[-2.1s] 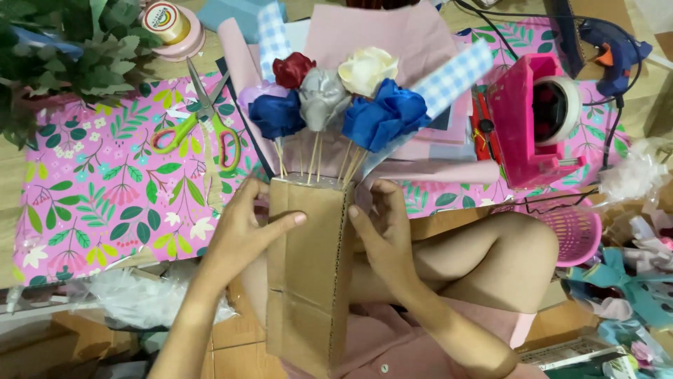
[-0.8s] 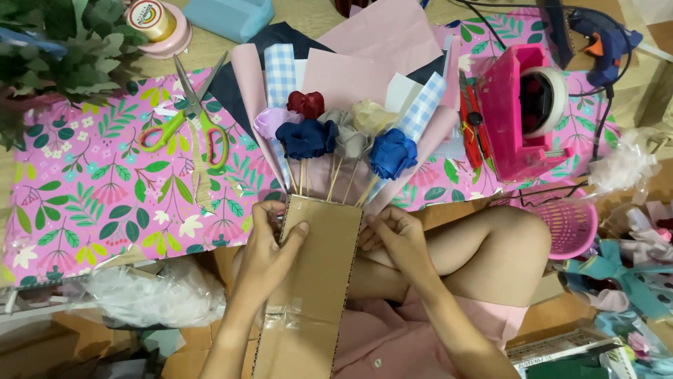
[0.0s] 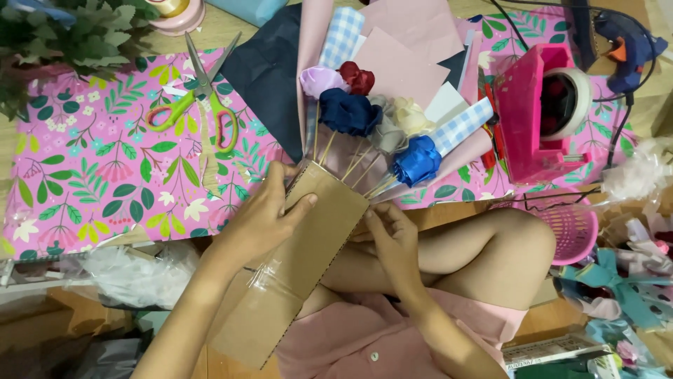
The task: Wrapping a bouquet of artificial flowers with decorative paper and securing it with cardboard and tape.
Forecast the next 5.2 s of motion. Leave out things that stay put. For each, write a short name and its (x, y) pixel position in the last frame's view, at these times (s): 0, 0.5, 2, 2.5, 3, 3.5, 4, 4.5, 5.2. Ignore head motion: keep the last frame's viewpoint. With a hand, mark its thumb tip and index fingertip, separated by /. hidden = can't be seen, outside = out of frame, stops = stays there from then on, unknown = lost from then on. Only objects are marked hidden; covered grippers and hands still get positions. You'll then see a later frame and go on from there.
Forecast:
ribbon rose bouquet with cardboard base: (331, 186) (328, 178) (312, 174) (317, 172) (321, 169) (326, 171) stops
pink tape dispenser: (544, 114) (544, 114) (544, 114) (544, 114) (544, 114) (544, 114) (554, 121) (586, 128) (575, 116)
left hand: (312, 202)/(295, 178) (304, 187)/(289, 163) (345, 194)/(303, 152) (343, 194)/(304, 150) (349, 190)/(310, 147) (354, 188)/(308, 146) stops
right hand: (364, 214)/(358, 210) (355, 232)/(359, 198) (484, 210)/(478, 187) (565, 134)/(598, 119) (572, 137)/(600, 138) (604, 138)/(627, 142) (620, 166)/(632, 157) (597, 159)/(620, 133) (582, 157)/(607, 147)

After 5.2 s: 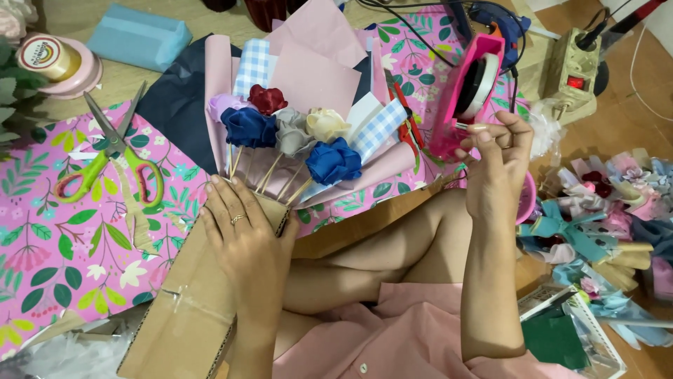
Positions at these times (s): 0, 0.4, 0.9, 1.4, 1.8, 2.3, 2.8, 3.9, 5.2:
pink tape dispenser: (468, 97) (435, 93) (439, 92) (434, 96) stops
strip of clear tape: hidden hidden hidden hidden hidden hidden (452, 169) (459, 164) (279, 202)
right hand: (482, 132)/(500, 118) (488, 130)/(503, 113) (500, 130)/(507, 120) (503, 132)/(502, 118) (511, 133)/(504, 121) (520, 138)/(511, 130) (480, 157)/(479, 156) (465, 170)/(466, 172) (279, 204)/(296, 214)

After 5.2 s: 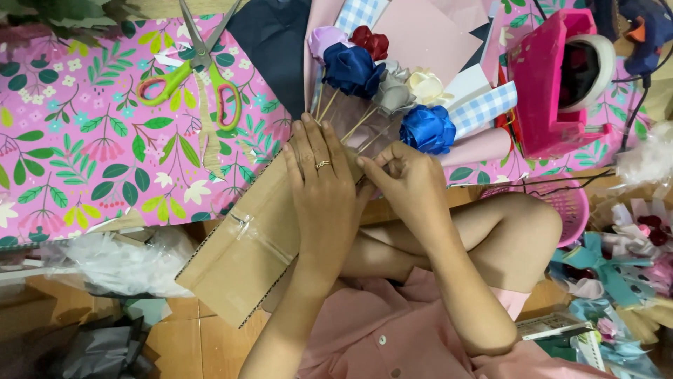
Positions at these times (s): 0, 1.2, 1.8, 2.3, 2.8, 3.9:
strip of clear tape: (363, 158) (380, 181) (380, 184) (371, 177) (371, 174) (376, 168)
left hand: (379, 170)/(325, 124) (373, 175)/(325, 124) (372, 182)/(327, 125) (375, 180)/(326, 125) (369, 182)/(325, 126) (374, 163)/(333, 126)
right hand: (362, 160)/(377, 176) (393, 192)/(390, 188) (391, 190)/(390, 194) (374, 177)/(372, 181) (373, 171)/(372, 183) (377, 168)/(392, 190)

